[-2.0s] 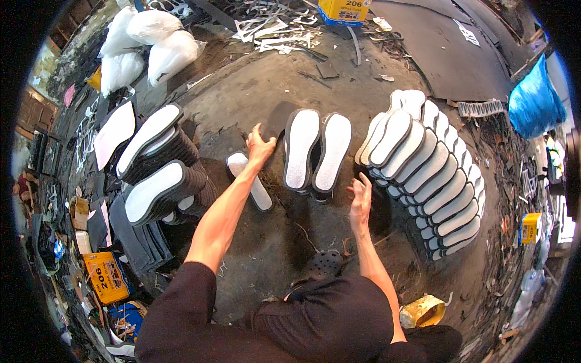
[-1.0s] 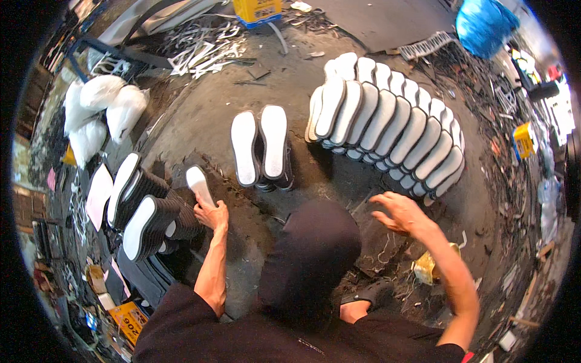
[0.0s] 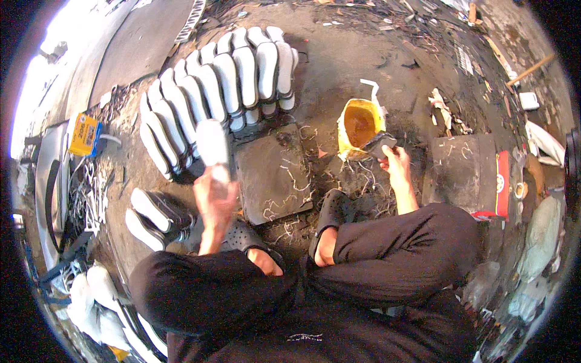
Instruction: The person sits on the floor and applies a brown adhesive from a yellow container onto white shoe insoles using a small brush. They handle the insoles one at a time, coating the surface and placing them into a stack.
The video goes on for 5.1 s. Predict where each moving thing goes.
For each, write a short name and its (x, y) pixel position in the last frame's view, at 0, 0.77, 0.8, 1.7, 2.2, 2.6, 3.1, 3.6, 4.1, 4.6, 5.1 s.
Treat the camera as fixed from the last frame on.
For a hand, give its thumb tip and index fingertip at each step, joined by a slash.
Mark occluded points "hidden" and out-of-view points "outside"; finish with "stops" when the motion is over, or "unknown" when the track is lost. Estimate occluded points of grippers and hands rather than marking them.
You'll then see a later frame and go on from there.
white insole with black edge: (214, 152) (271, 174) (271, 174) (275, 174) (276, 173) (273, 170) (273, 177) (272, 166) (269, 172) (255, 24) (270, 33)
small flat black glue brush: (380, 143) (374, 121) (375, 118) (274, 138) (285, 166) (280, 168) (255, 167) (269, 202) (366, 131) (378, 137) (386, 138)
left hand: (234, 184)/(212, 165) (283, 212)/(271, 188) (283, 212)/(271, 188) (288, 216)/(279, 191) (285, 217)/(278, 190) (279, 215)/(268, 191) (284, 209)/(270, 193) (247, 208)/(242, 201) (284, 207)/(256, 183) (268, 43)/(241, 29) (278, 45)/(255, 30)
right hand: (388, 144)/(389, 146) (373, 117)/(376, 109) (379, 116)/(381, 110) (278, 143)/(275, 134) (295, 161)/(281, 162) (291, 171)/(278, 169) (265, 161)/(257, 162) (278, 201)/(267, 200) (371, 137)/(367, 125) (381, 141)/(380, 126) (386, 138)/(386, 130)

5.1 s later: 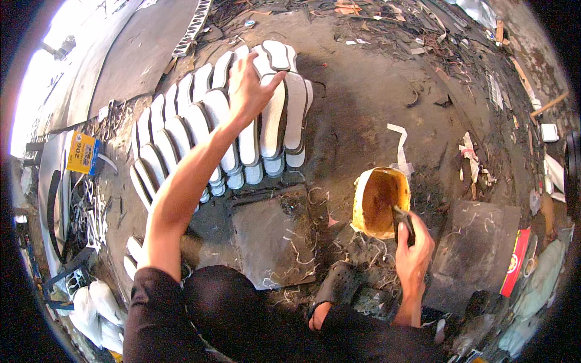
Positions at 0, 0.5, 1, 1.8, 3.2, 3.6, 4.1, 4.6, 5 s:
white insole with black edge: (135, 248) (135, 248) (141, 260) (262, 244) (263, 243) (264, 238) (263, 243) (260, 242) (259, 253)
small flat black glue brush: (403, 223) (396, 185) (420, 199) (261, 198) (273, 230) (263, 193) (261, 220) (379, 198) (321, 231)
left hand: (277, 77)/(248, 55) (157, 259)/(141, 262) (158, 256)/(138, 256) (279, 281)/(266, 258) (275, 276)/(266, 254) (277, 271)/(264, 250) (275, 273)/(265, 254) (281, 269)/(255, 247) (272, 281)/(250, 257)
right hand: (403, 224)/(405, 211) (393, 180)/(396, 171) (438, 214)/(445, 187) (265, 201)/(260, 193) (287, 233)/(274, 229) (267, 198)/(264, 191) (267, 221)/(260, 219) (373, 204)/(375, 189) (329, 238)/(320, 223)

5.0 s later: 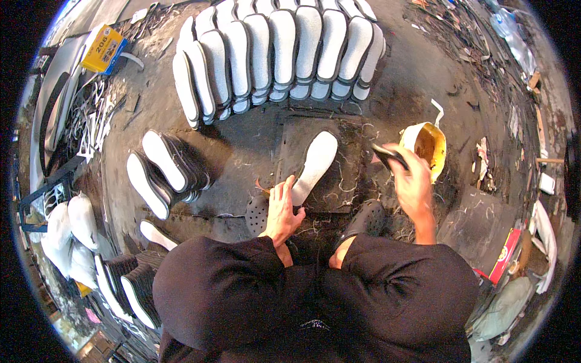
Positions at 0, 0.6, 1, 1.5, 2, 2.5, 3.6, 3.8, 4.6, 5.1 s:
white insole with black edge: (314, 167) (316, 167) (287, 153) (230, 75) outside outside stops
white insole with black edge: (164, 161) (164, 161) (164, 161) (164, 161) (164, 161) (164, 161) (179, 142) (277, 135) (288, 147) (317, 162)
white insole with black edge: hidden hidden hidden hidden hidden hidden (160, 152) (266, 126) (267, 143) (269, 140)
small flat black glue brush: (389, 156) (331, 166) (357, 124) (348, 152) (427, 141) (436, 158) (435, 171) (463, 107) (399, 125) (338, 147)
left hand: (303, 208)/(293, 175) (302, 207)/(291, 175) (288, 206)/(261, 169) (255, 129)/(216, 103) (341, 10)/outside (360, 12)/outside (206, 153)/(183, 143) (283, 174)/(271, 154) (298, 184)/(290, 161) (313, 210)/(314, 180)
right hand: (394, 164)/(390, 149) (345, 168)/(333, 162) (363, 128)/(357, 118) (357, 152)/(346, 151) (433, 146)/(433, 134) (446, 161)/(443, 148) (444, 167)/(439, 158) (473, 118)/(467, 105) (404, 126)/(399, 115) (339, 142)/(343, 137)

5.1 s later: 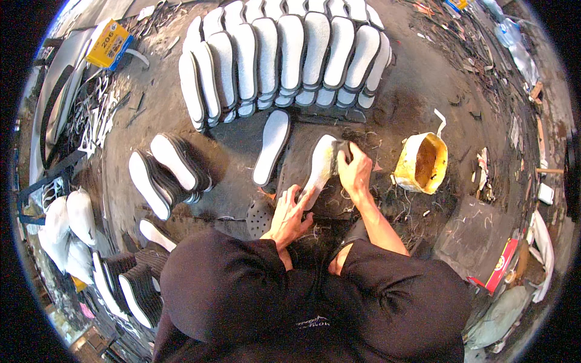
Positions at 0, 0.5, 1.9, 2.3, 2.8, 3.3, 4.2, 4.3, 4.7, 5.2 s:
white insole with black edge: (320, 169) (324, 169) (324, 165) (326, 163) (327, 151) outside (340, 0) stops
white insole with black edge: (271, 147) (271, 147) (271, 147) (271, 147) (271, 147) (271, 147) (320, 160) (318, 164) (319, 167) (324, 160)
small flat black glue brush: (340, 154) (331, 137) (329, 128) (301, 205) (430, 162) (424, 172) (360, 138) (338, 150) (309, 139) (344, 137)
left hand: (314, 216)/(316, 186) (312, 215)/(316, 186) (308, 208)/(304, 183) (279, 188)/(277, 180) (315, 192)/(299, 161) (348, 9)/outside (324, 194)/(316, 169) (325, 200)/(318, 172) (314, 212)/(315, 182) (319, 206)/(316, 176)
right hand: (342, 149)/(346, 144) (343, 142)/(329, 138) (332, 137)/(323, 132) (311, 206)/(302, 199) (434, 159)/(435, 149) (431, 174)/(434, 164) (365, 142)/(363, 138) (343, 145)/(345, 144) (322, 138)/(309, 137) (351, 145)/(339, 139)

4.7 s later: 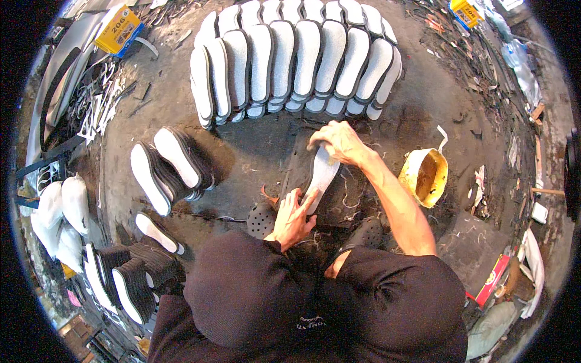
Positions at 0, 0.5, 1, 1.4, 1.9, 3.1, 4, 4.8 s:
white insole with black edge: (322, 174) (328, 167) (325, 167) (319, 176) (327, 164) (330, 4) (337, 5) (337, 5)
white insole with black edge: (177, 158) (177, 158) (177, 158) (177, 158) (177, 158) (177, 158) (182, 145) (324, 174)
small flat black glue brush: (314, 145) (349, 146) (317, 209) (306, 159) (305, 197) (431, 212) (443, 200) (339, 136)
left hand: (313, 218)/(316, 188) (318, 212)/(318, 182) (304, 210)/(308, 186) (311, 212)/(307, 186) (286, 198)/(286, 183) (341, 17)/outside (200, 154)/(180, 146) (313, 220)/(315, 193)
right hand: (326, 145)/(314, 144) (355, 154)/(344, 148) (331, 210)/(321, 201) (315, 159)/(306, 157) (316, 201)/(307, 196) (434, 213)/(439, 205) (441, 200)/(441, 197) (340, 143)/(338, 133)

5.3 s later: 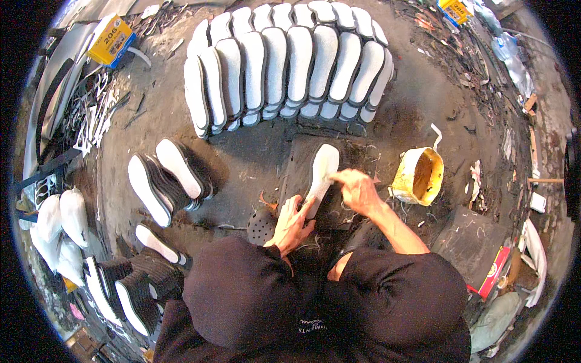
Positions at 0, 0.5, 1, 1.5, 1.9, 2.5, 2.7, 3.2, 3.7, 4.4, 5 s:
white insole with black edge: (320, 178) (322, 174) (322, 179) (324, 172) (322, 172) (277, 2) (302, 13) (302, 13) (302, 13) (302, 13) hidden
white insole with black edge: (178, 168) (178, 168) (178, 168) (178, 168) (178, 168) (178, 168) (178, 168) (172, 163) (310, 159) (321, 181) (327, 176)
small flat black glue brush: (335, 178) (316, 216) (304, 173) (302, 214) (428, 169) (419, 195) (433, 204) (422, 164) (410, 189) (310, 161) (341, 150)
left hand: (312, 223)/(313, 196) (303, 216)/(305, 192) (312, 216)/(308, 191) (279, 200)/(280, 186) (317, 215)/(307, 183) (304, 16)/(268, 0) (314, 26)/(280, 11) (197, 169)/(173, 164) (308, 192)/(306, 171) (310, 222)/(314, 199) (312, 219)/(312, 192)
right hand: (346, 181)/(332, 172) (330, 215)/(318, 208) (315, 163)/(305, 162) (314, 214)/(304, 208) (425, 182)/(428, 167) (428, 200)/(431, 191) (435, 204)/(439, 197) (425, 169)/(428, 166) (415, 188)/(412, 179) (327, 154)/(316, 151) (351, 161)/(341, 152)

